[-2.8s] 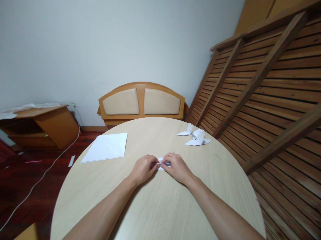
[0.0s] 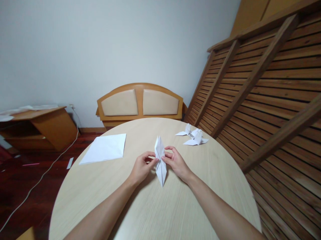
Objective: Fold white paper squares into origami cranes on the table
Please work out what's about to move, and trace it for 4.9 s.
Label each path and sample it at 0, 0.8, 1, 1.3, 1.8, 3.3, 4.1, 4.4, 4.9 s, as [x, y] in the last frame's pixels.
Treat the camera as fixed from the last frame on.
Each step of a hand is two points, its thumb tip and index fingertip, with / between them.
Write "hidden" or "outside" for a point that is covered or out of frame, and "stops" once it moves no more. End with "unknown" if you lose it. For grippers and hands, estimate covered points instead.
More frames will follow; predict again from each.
white paper origami crane: [160, 159] [156, 156] [156, 157] [156, 161] [160, 157] [156, 155] [157, 153] [158, 154] [159, 159]
left hand: [159, 159]/[158, 157] [157, 158]/[157, 156] [157, 159]/[156, 154] [158, 163]/[155, 162] [154, 160]/[158, 159] [155, 157]/[159, 157] [155, 157]/[156, 157] [153, 157]/[155, 156] [158, 157]/[156, 152]
right hand: [161, 157]/[164, 150] [161, 159]/[156, 155] [161, 159]/[158, 160] [163, 158]/[162, 162] [163, 156]/[163, 156] stops

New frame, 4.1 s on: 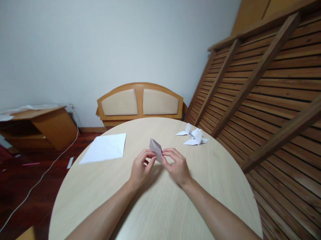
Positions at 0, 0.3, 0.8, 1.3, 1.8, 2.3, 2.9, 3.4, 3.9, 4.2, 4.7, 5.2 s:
white paper origami crane: [157, 153] [158, 154] [159, 159] [162, 168] [164, 177] [160, 164] [160, 157] [159, 157] [159, 159] [159, 161] [159, 162] [160, 157]
left hand: [155, 157]/[156, 157] [153, 157]/[155, 156] [158, 157]/[157, 152] [164, 166]/[158, 167] [166, 176]/[160, 177] [160, 162]/[158, 158] [155, 160]/[159, 155] [155, 160]/[159, 154] [157, 158]/[157, 159] [159, 158]/[154, 153] [158, 156]/[156, 159] [157, 156]/[157, 157]
right hand: [163, 157]/[160, 156] [162, 156]/[163, 155] [160, 158]/[161, 156] [161, 158]/[162, 162] [164, 155]/[165, 157] [161, 159]/[162, 150] [164, 158]/[161, 156] [163, 160]/[160, 155] [160, 158]/[162, 161] [161, 157]/[163, 153] stops

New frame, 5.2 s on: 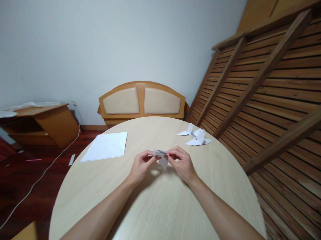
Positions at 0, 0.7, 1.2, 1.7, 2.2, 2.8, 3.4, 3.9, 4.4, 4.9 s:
white paper origami crane: [161, 157] [160, 150] [162, 155] [163, 158] [163, 160] [162, 155] [162, 157] [162, 153] [161, 153] [160, 157]
right hand: [166, 155]/[164, 154] [162, 157]/[165, 154] [161, 159]/[163, 159] [163, 158]/[163, 161] [162, 159]/[163, 162] [163, 160]/[167, 152] [161, 162]/[165, 150] [161, 161]/[164, 147] [162, 159]/[163, 157] [164, 161]/[160, 159]

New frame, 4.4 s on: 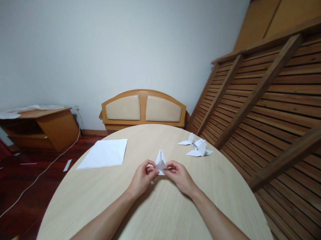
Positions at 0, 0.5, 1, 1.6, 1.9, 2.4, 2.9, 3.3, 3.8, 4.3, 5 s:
white paper origami crane: [161, 164] [161, 167] [160, 171] [161, 168] [161, 168] [162, 167] [162, 165] [161, 163] [161, 164] [160, 166] [162, 173]

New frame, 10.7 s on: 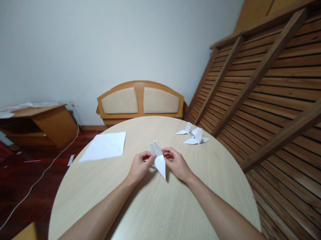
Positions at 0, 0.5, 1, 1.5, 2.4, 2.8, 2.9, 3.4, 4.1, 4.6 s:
white paper origami crane: [158, 157] [158, 153] [159, 151] [159, 154] [159, 153] [160, 156] [159, 156] [159, 155] [174, 145] [201, 142]
left hand: [157, 154]/[156, 157] [158, 158]/[153, 149] [156, 157]/[151, 152] [154, 157]/[156, 154] [154, 156]/[157, 154] [156, 157]/[157, 155] [156, 157]/[157, 155] [155, 156]/[156, 152] [155, 164]/[157, 155] [155, 166]/[158, 161]
right hand: [161, 157]/[160, 151] [162, 155]/[163, 149] [161, 158]/[164, 147] [163, 159]/[159, 153] [164, 154]/[160, 153] [162, 156]/[160, 155] [162, 156]/[160, 156] [161, 156]/[160, 154] [179, 143]/[180, 145] [205, 143]/[206, 144]

